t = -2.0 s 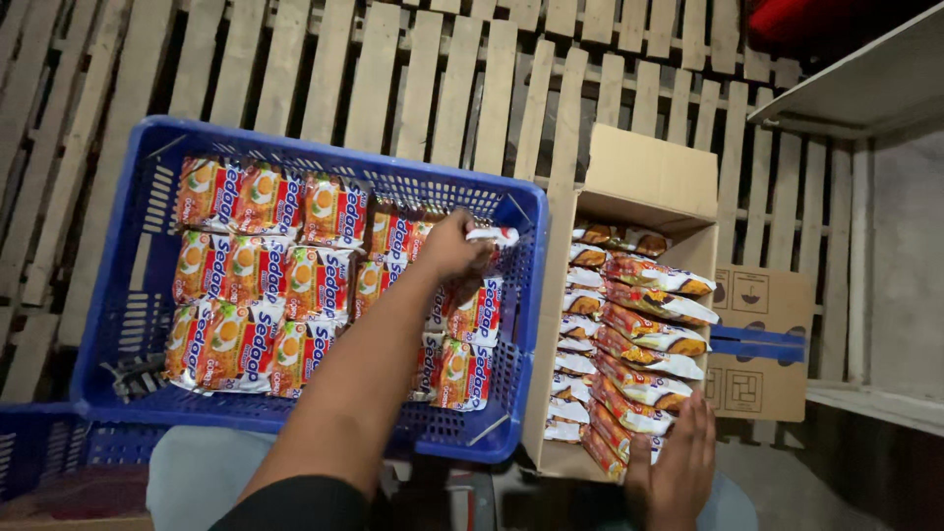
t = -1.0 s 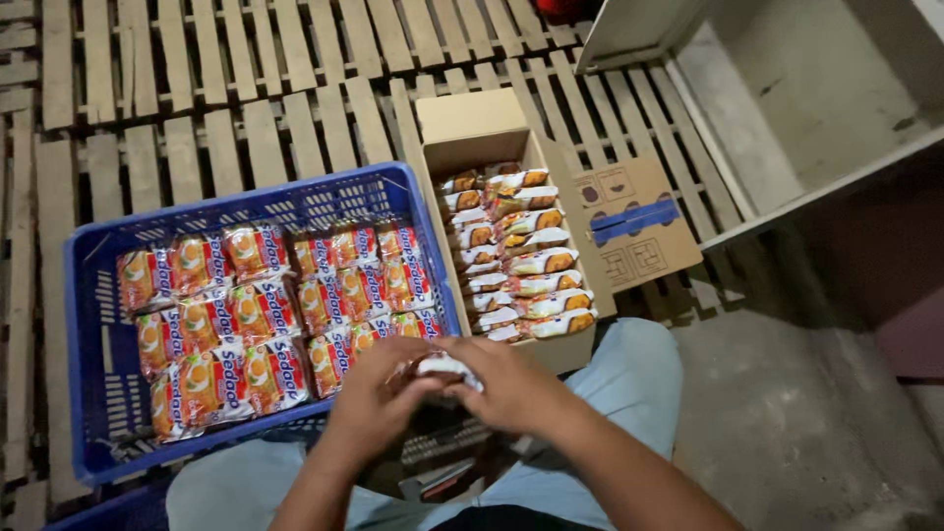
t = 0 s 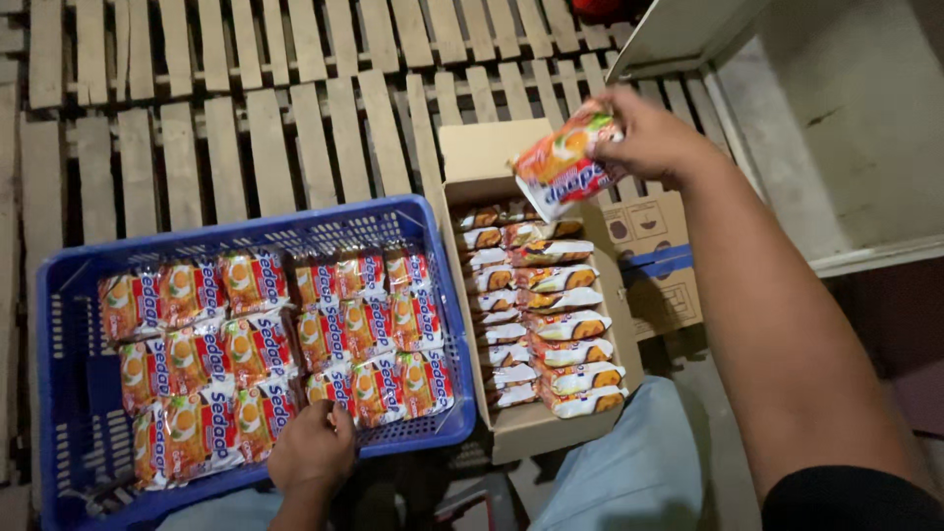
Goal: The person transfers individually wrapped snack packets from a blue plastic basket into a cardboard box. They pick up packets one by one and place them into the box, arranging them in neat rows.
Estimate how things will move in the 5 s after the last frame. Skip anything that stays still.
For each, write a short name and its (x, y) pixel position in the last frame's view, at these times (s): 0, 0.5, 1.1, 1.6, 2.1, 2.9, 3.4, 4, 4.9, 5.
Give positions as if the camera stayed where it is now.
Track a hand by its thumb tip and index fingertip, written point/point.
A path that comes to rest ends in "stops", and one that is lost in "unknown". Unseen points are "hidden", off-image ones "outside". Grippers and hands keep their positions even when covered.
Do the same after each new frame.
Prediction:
orange and white Sedaap noodle packet: (566, 162) (605, 179) (459, 475) (508, 374) (533, 206) stops
orange and white Sedaap noodle packet: (416, 317) (416, 317) (416, 317) (416, 317) (416, 317) (416, 317) (416, 317) (417, 316) (391, 387) (413, 401)
left hand: (337, 408)/(335, 420) (337, 406)/(335, 417) (451, 508)/(440, 455) (426, 442)/(410, 384) (351, 410)/(341, 431) (351, 410)/(343, 421) (353, 414)/(351, 418) (418, 350)/(406, 276) (344, 370)/(364, 375) (361, 387)/(365, 370)
right hand: (593, 152)/(591, 111) (640, 188)/(634, 162) (494, 449)/(465, 440) (546, 398)/(519, 335) (572, 213)/(547, 187) (559, 223)/(533, 192) (566, 310)/(593, 256) (575, 363)/(588, 315) (564, 379)/(597, 330) (519, 429)/(533, 384)

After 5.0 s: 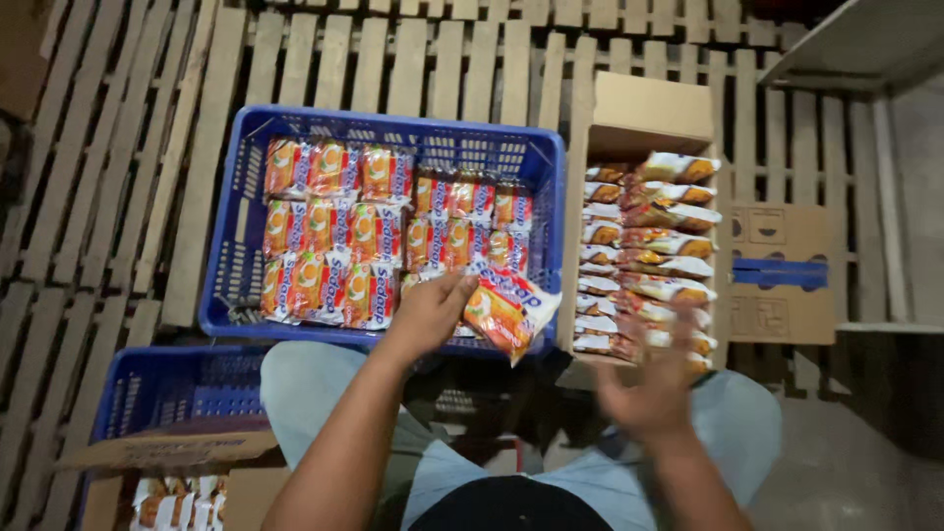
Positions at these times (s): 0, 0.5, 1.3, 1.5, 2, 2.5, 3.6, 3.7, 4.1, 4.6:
orange and white Sedaap noodle packet: (509, 310) (687, 231) (651, 149) (654, 148) (659, 150) (671, 150) stops
orange and white Sedaap noodle packet: (502, 314) (502, 314) (502, 314) (502, 314) (502, 314) (502, 314) (504, 313) (507, 314) (509, 316) (486, 303)
left hand: (473, 280)/(470, 275) (450, 313)/(440, 315) (448, 313)/(436, 324) (450, 317)/(439, 325) (450, 312)/(439, 315) (450, 311)/(439, 313) (494, 296)/(493, 295) (492, 317)/(501, 290) (505, 320)/(503, 301) (483, 310)/(474, 291)
right hand: (600, 361)/(632, 318) (711, 266)/(706, 210) (677, 161)/(669, 132) (665, 164)/(677, 144) (674, 173)/(669, 159) (682, 265)/(711, 237) (664, 333)/(689, 305) (665, 333)/(691, 307) (660, 327)/(685, 301) (658, 323)/(681, 294)

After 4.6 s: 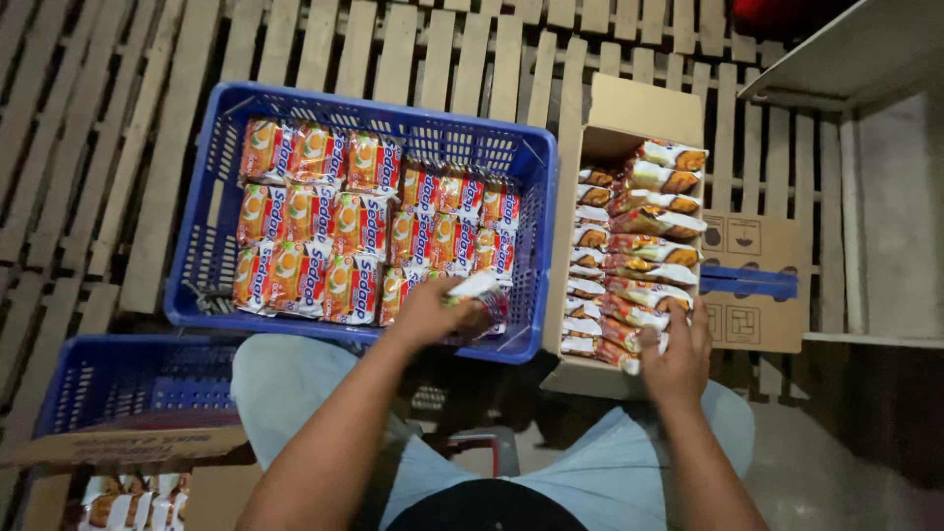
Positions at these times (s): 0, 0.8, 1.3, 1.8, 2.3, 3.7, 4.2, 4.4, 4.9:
orange and white Sedaap noodle packet: (478, 299) (501, 329) (593, 330) (586, 347) (582, 345) (583, 331) stops
left hand: (476, 307)/(467, 286) (474, 297)/(474, 287) (442, 289)/(444, 279) (434, 307)/(425, 304) (433, 307)/(430, 304) (430, 311)/(426, 306) (428, 319)/(425, 320) (425, 312)/(419, 317) (427, 319)/(436, 294)
right hand: (648, 328)/(673, 301) (520, 396)/(522, 366) (603, 367)/(611, 324) (592, 374)/(584, 347) (598, 347)/(584, 326) (589, 339)/(637, 287) (594, 349)/(643, 305) (598, 354)/(641, 309) (601, 359)/(648, 310)

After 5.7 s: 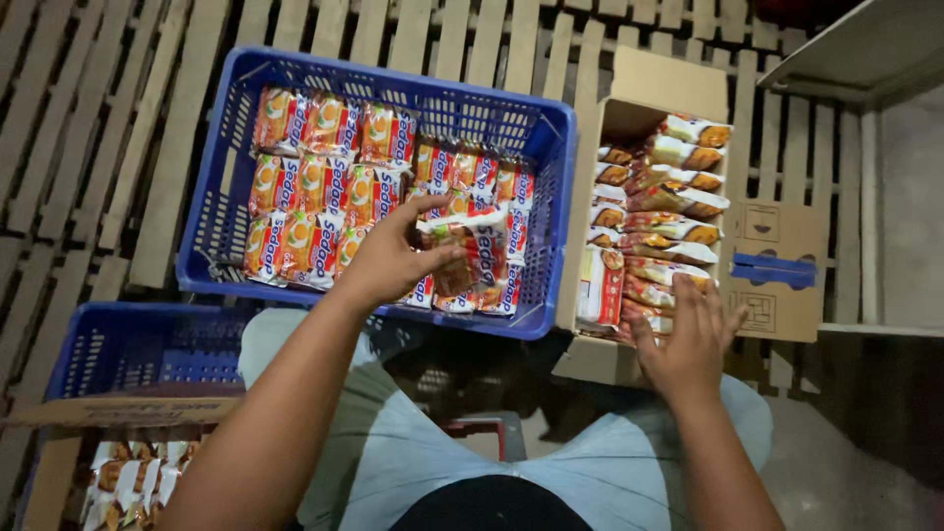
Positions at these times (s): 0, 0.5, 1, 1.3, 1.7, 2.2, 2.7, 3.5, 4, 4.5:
orange and white Sedaap noodle packet: (600, 288) (600, 288) (600, 288) (600, 288) (600, 288) (600, 288) (599, 298) (606, 324) stops
orange and white Sedaap noodle packet: (469, 248) (577, 321) (671, 231) (615, 218) (602, 225) (601, 246) (597, 251) (593, 283) (586, 307) (587, 307)
left hand: (459, 260)/(446, 204) (552, 305)/(555, 269) (428, 291)/(415, 291) (427, 290)/(419, 288) (430, 288)/(420, 283) (431, 287)/(419, 287) (426, 288)/(417, 288) stops
right hand: (631, 314)/(673, 278) (591, 355)/(594, 298) (677, 275)/(701, 221) (611, 233)/(633, 208) (601, 222)/(604, 208) (596, 275)/(597, 252) (602, 312)/(602, 274) (601, 314)/(592, 281) (611, 332)/(596, 318) (606, 327)/(600, 309)

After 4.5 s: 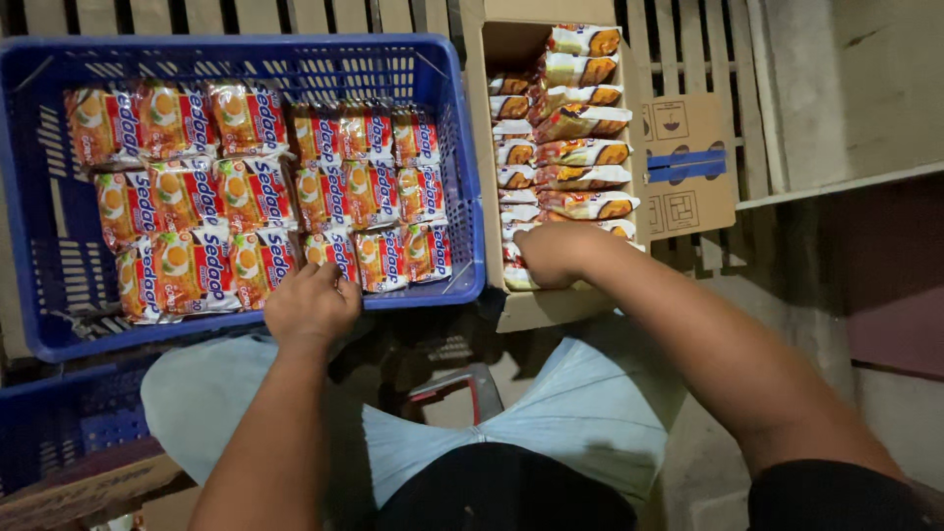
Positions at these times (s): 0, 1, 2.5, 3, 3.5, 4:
orange and white Sedaap noodle packet: (516, 254) (535, 248) stops
left hand: (342, 282)/(335, 277) (344, 282)/(338, 278) (344, 267)/(336, 263) (398, 217)/(400, 208) (413, 254)/(420, 245) (386, 247)/(362, 216)
right hand: (539, 269)/(531, 252) (646, 201)/(662, 177) (592, 261)/(628, 200) (638, 229)/(656, 207) (641, 235)/(680, 213) (648, 243)/(706, 224)

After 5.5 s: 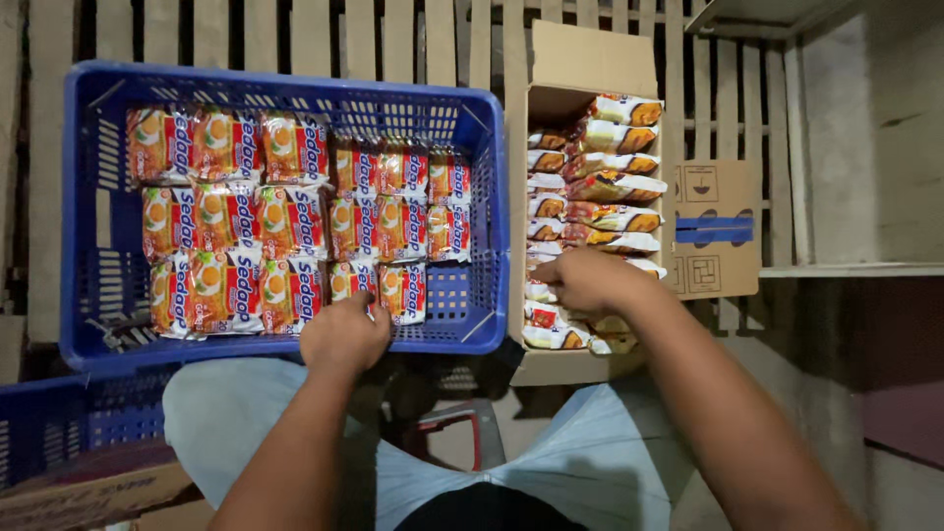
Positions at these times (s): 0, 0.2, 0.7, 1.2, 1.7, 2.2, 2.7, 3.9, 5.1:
orange and white Sedaap noodle packet: (448, 232) (448, 232) (448, 232) (448, 232) (453, 232) (457, 236) (455, 273) (493, 319) (560, 238)
left hand: (378, 307)/(373, 302) (376, 310)/(371, 302) (390, 322)/(383, 315) (445, 243)/(453, 231) (453, 241)/(451, 222) (457, 241)/(445, 214) (451, 272)/(450, 256) (472, 324)/(456, 265) (346, 310)/(333, 311)
right hand: (554, 292)/(534, 287) (553, 289)/(536, 280) (653, 272)/(679, 256) (648, 281)/(672, 264) (650, 285)/(673, 270) (648, 288)/(670, 268) (649, 285)/(671, 269) (565, 372)/(591, 332) (579, 259)/(547, 217)

